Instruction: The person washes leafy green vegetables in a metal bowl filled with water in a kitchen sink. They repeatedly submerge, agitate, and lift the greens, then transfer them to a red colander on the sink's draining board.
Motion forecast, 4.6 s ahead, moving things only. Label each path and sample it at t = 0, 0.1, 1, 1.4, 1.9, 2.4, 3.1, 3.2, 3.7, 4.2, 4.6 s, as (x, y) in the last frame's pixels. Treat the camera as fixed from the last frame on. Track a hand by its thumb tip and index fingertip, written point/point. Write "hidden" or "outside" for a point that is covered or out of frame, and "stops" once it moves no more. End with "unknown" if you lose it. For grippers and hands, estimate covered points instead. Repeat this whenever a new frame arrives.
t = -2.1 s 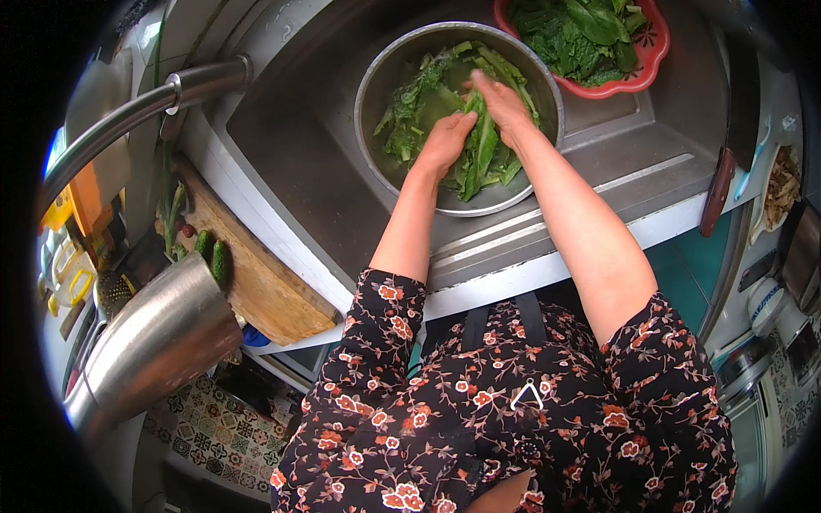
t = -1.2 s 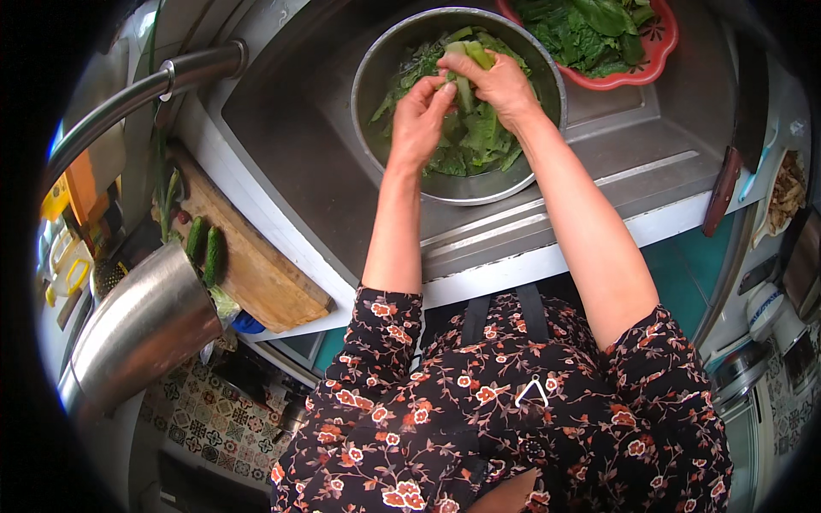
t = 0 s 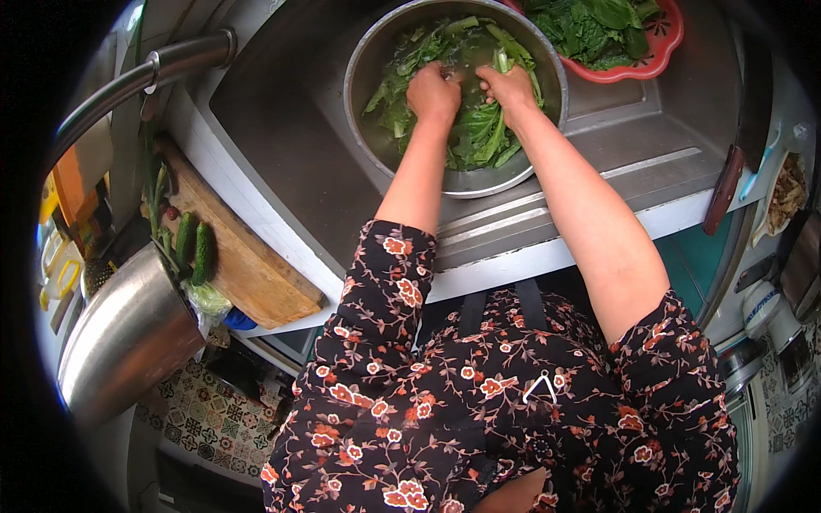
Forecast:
bunch of leafy greens: (490, 122) (486, 122) (483, 117) (483, 121) (484, 122) (482, 116) (482, 119) (479, 118) (478, 125) stops
left hand: (457, 75)/(444, 73) (453, 75)/(441, 72) (451, 115)/(463, 118) (462, 93)/(460, 96) (451, 86)/(449, 79) (430, 74)/(429, 64) (458, 89)/(454, 91) (454, 93)/(451, 93) (438, 52)/(426, 41) (437, 86)/(447, 92) (439, 97)/(442, 103)
right hand: (479, 70)/(479, 72) (482, 71)/(482, 69) (462, 63)/(459, 62) (466, 64)/(467, 70) (474, 64)/(476, 72) (456, 63)/(454, 57) (473, 58)/(469, 65) (470, 61)/(466, 70) (471, 66)/(472, 72) (464, 47)/(445, 73) (457, 71)/(452, 63)

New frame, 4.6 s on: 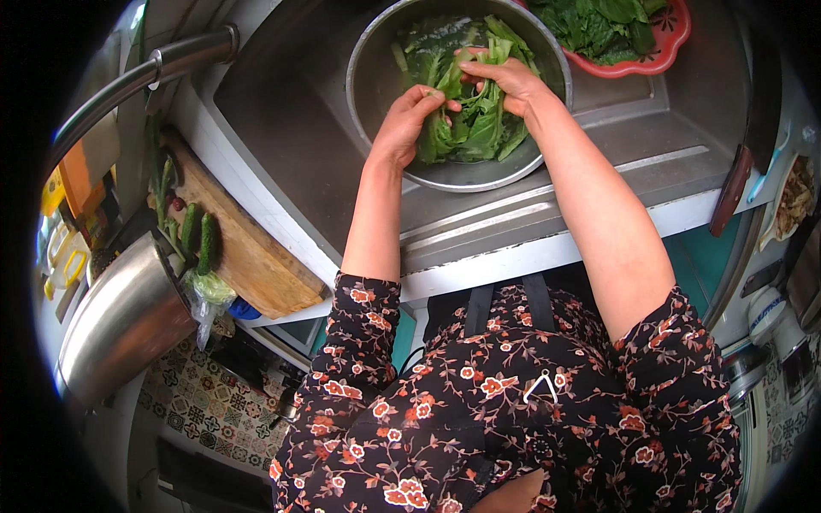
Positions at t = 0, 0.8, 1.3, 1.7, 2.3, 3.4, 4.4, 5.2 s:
left hand: (442, 91)/(445, 96) (457, 104)/(457, 105) (450, 111)/(445, 108) (450, 79)/(439, 69) (453, 98)/(455, 92) (469, 82)/(466, 87) (463, 107)/(462, 115) (426, 77)/(419, 67)
right hand: (461, 64)/(457, 56) (474, 51)/(473, 54) (473, 67)/(477, 62) (482, 66)/(483, 66) (466, 57)/(459, 53) (470, 61)/(475, 67) (461, 64)/(467, 73) (454, 60)/(454, 51)

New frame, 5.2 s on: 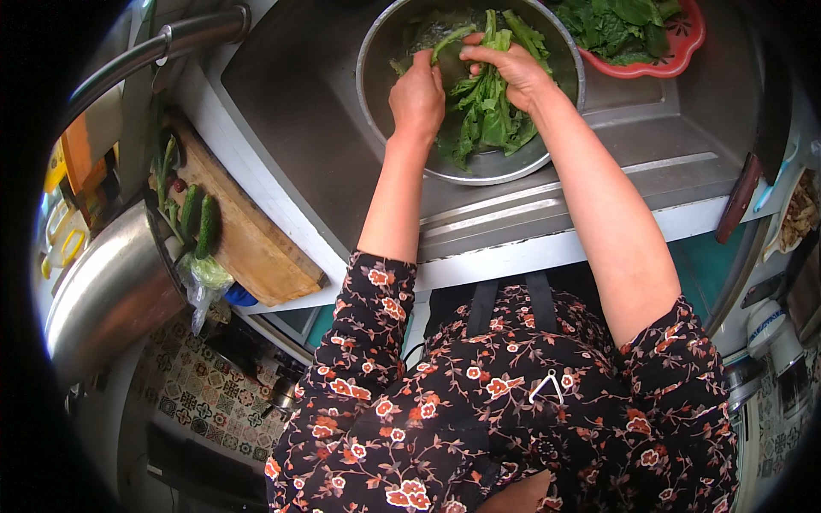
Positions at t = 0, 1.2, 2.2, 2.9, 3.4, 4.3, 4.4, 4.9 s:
bunch of leafy greens: (493, 105) (464, 90) outside (649, 15) stops
bunch of leafy greens: hidden hidden hidden (480, 80) (487, 102) (488, 114) (486, 114) (482, 107)
left hand: (436, 68)/(429, 58) (448, 115)/(448, 96) (455, 63)/(438, 51) (470, 85)/(466, 86) (483, 99)/(483, 100) (446, 83)/(456, 71) (448, 81)/(449, 63) (437, 80)/(433, 72)
right hand: (465, 52)/(465, 43) (440, 75)/(454, 71) (594, 2)/outside (477, 48)/(470, 48) (493, 46)/(489, 51) (482, 45)/(485, 63) (474, 54)/(478, 68) (470, 75)/(476, 75)

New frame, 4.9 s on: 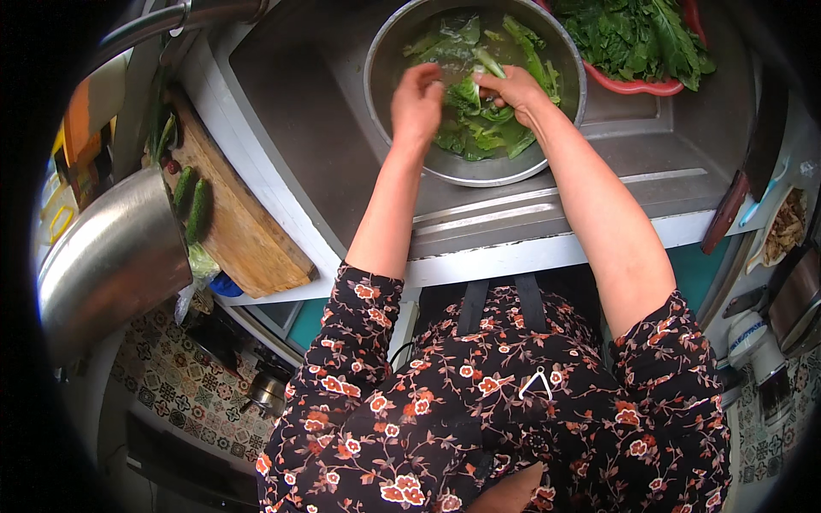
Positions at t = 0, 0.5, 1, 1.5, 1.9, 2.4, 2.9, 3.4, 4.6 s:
bunch of leafy greens: (485, 109) (512, 89) (486, 100) (494, 111) (500, 117) (493, 116) (493, 117) (510, 109) (511, 115)
left hand: (444, 79)/(440, 71) (433, 60)/(434, 60) (457, 95)/(445, 84) (479, 97)/(471, 88) (481, 110)/(462, 88) (462, 85)/(458, 82) (474, 97)/(471, 86) (427, 48)/(437, 52) (485, 107)/(476, 93)
right hand: (476, 77)/(481, 78) (485, 40)/(490, 49) (445, 71)/(445, 64) (477, 62)/(480, 58) (486, 62)/(488, 62) (476, 71)/(479, 68) (483, 73)/(486, 70) (490, 45)/(489, 71) (496, 52)/(498, 72)

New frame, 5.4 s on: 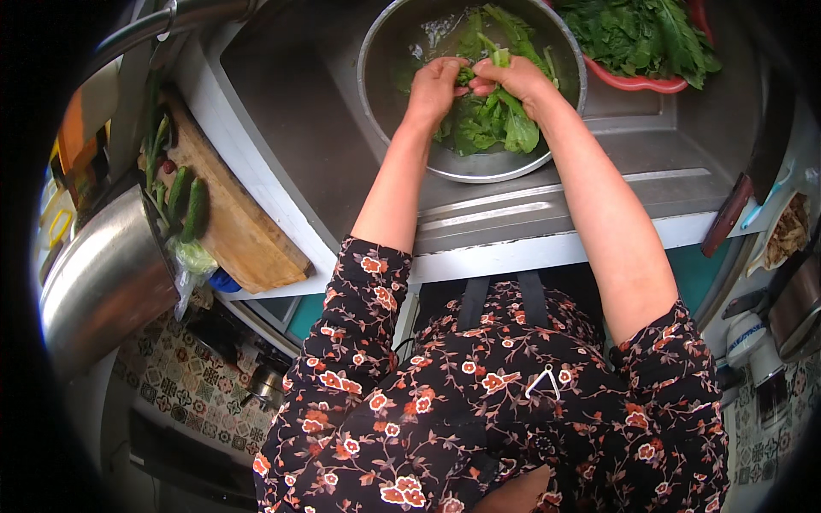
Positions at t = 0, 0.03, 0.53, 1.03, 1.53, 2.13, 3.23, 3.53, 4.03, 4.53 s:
bunch of leafy greens: (503, 113) (503, 113) (510, 106) (508, 103) (495, 102) (502, 107) (524, 103) (524, 105) (525, 109) (504, 108)
left hand: (460, 60)/(467, 59) (462, 59)/(472, 60) (460, 46)/(473, 58) (458, 50)/(454, 46) (458, 87)/(456, 76) (488, 93)/(485, 100) (452, 84)/(445, 74) (442, 105)/(445, 87) (435, 90)/(435, 94) (473, 105)/(465, 92)
right hand: (474, 65)/(471, 65) (471, 69)/(467, 70) (484, 65)/(489, 61) (495, 50)/(489, 42) (473, 62)/(479, 54) (495, 53)/(499, 58) (501, 60)/(502, 63) (506, 61)/(503, 61) (504, 68)/(497, 63) (469, 73)/(469, 69)

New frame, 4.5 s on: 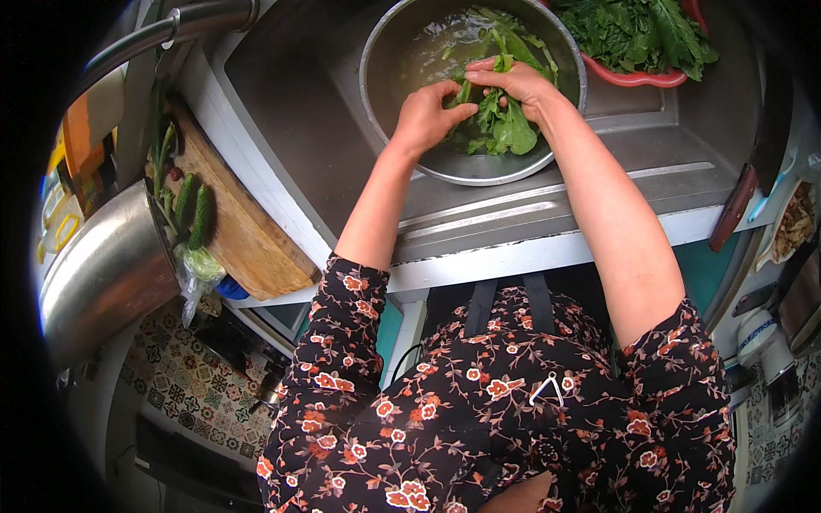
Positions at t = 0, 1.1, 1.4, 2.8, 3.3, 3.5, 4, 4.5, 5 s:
bunch of leafy greens: (505, 110) (503, 112) (501, 109) (501, 106) (505, 105) (501, 105) (501, 111) (509, 95) (656, 11)
left hand: (474, 109)/(466, 95) (472, 102)/(467, 98) (472, 96)/(472, 94) (449, 96)/(441, 91) (439, 94)/(434, 76) (471, 89)/(462, 85) (472, 108)/(470, 99) (466, 130)/(463, 109) (482, 71)/(466, 59)
right hand: (468, 76)/(468, 72) (476, 81)/(482, 68) (479, 73)/(484, 59) (489, 62)/(494, 50) (490, 63)/(495, 53) (488, 62)/(491, 53) (494, 62)/(493, 58) (497, 66)/(500, 58) outside

